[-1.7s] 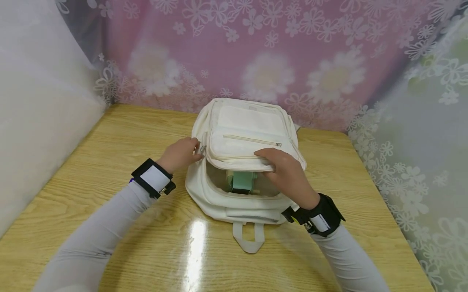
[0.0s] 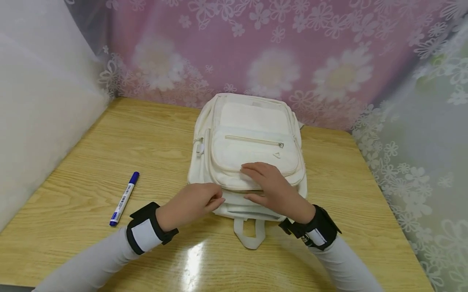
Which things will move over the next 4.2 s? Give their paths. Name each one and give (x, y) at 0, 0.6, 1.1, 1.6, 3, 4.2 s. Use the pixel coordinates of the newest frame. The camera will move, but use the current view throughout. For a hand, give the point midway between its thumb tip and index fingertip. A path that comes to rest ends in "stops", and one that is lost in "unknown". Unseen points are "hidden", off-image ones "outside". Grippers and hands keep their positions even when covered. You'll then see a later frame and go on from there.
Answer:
left hand: (224, 201) (225, 199) (221, 184) (219, 182) (259, 185) (249, 181)
right hand: (246, 184) (229, 193) (229, 196) (240, 198) (298, 196) (314, 173)

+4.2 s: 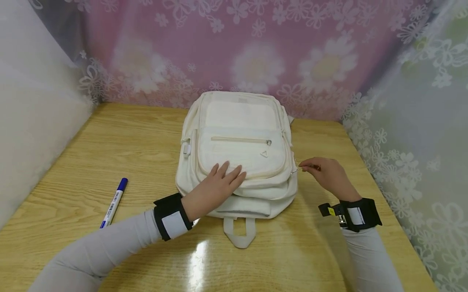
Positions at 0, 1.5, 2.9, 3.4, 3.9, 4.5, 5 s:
blue-capped white marker: (113, 204) (113, 204) (113, 207) (117, 201) (145, 186) (212, 162) (256, 179)
right hand: (304, 167) (293, 125) (285, 141) (285, 142) (289, 145) (294, 166) (291, 187)

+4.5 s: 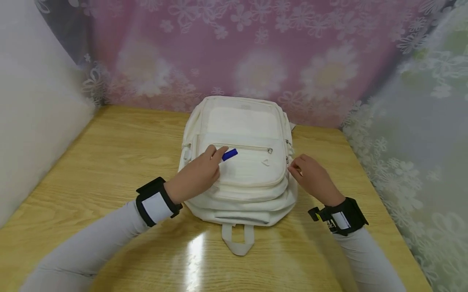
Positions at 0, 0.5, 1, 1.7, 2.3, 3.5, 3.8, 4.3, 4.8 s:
blue-capped white marker: (209, 164) (253, 182) (263, 188) (256, 191) (235, 188) (203, 180) (188, 183) (192, 183) (254, 199)
left hand: (227, 159) (271, 188) (281, 195) (271, 195) (252, 192) (219, 184) (208, 187) (216, 188) (265, 198)
right hand: (294, 171) (290, 193) (288, 197) (282, 183) (283, 178) (239, 185) (259, 184) (267, 179) (267, 163)

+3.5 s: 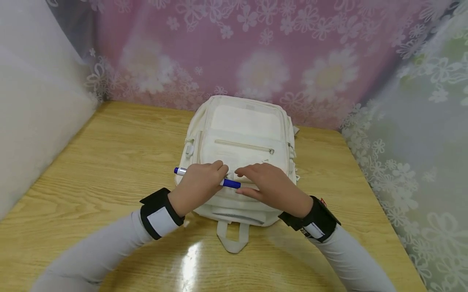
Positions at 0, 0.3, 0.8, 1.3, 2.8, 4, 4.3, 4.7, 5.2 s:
blue-capped white marker: (207, 178) (192, 179) (196, 180) (258, 197) (251, 171) hidden hidden hidden hidden
left hand: (223, 181) (213, 184) (221, 185) (269, 196) (255, 171) (219, 190) (218, 193) (220, 191) (222, 176)
right hand: (243, 183) (262, 181) (270, 177) (271, 162) (273, 163) (262, 183) (226, 186) (224, 189) (233, 192)

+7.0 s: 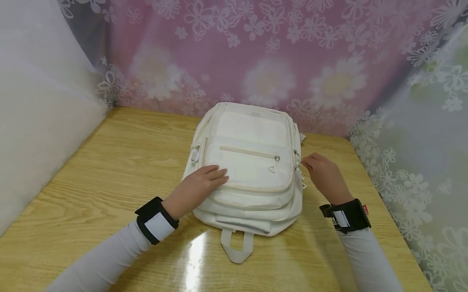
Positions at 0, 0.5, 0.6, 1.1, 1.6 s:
left hand: (224, 182) (223, 182) (223, 182) (222, 182) (208, 157)
right hand: (306, 165) (301, 151) (300, 150) (296, 141) (296, 154)

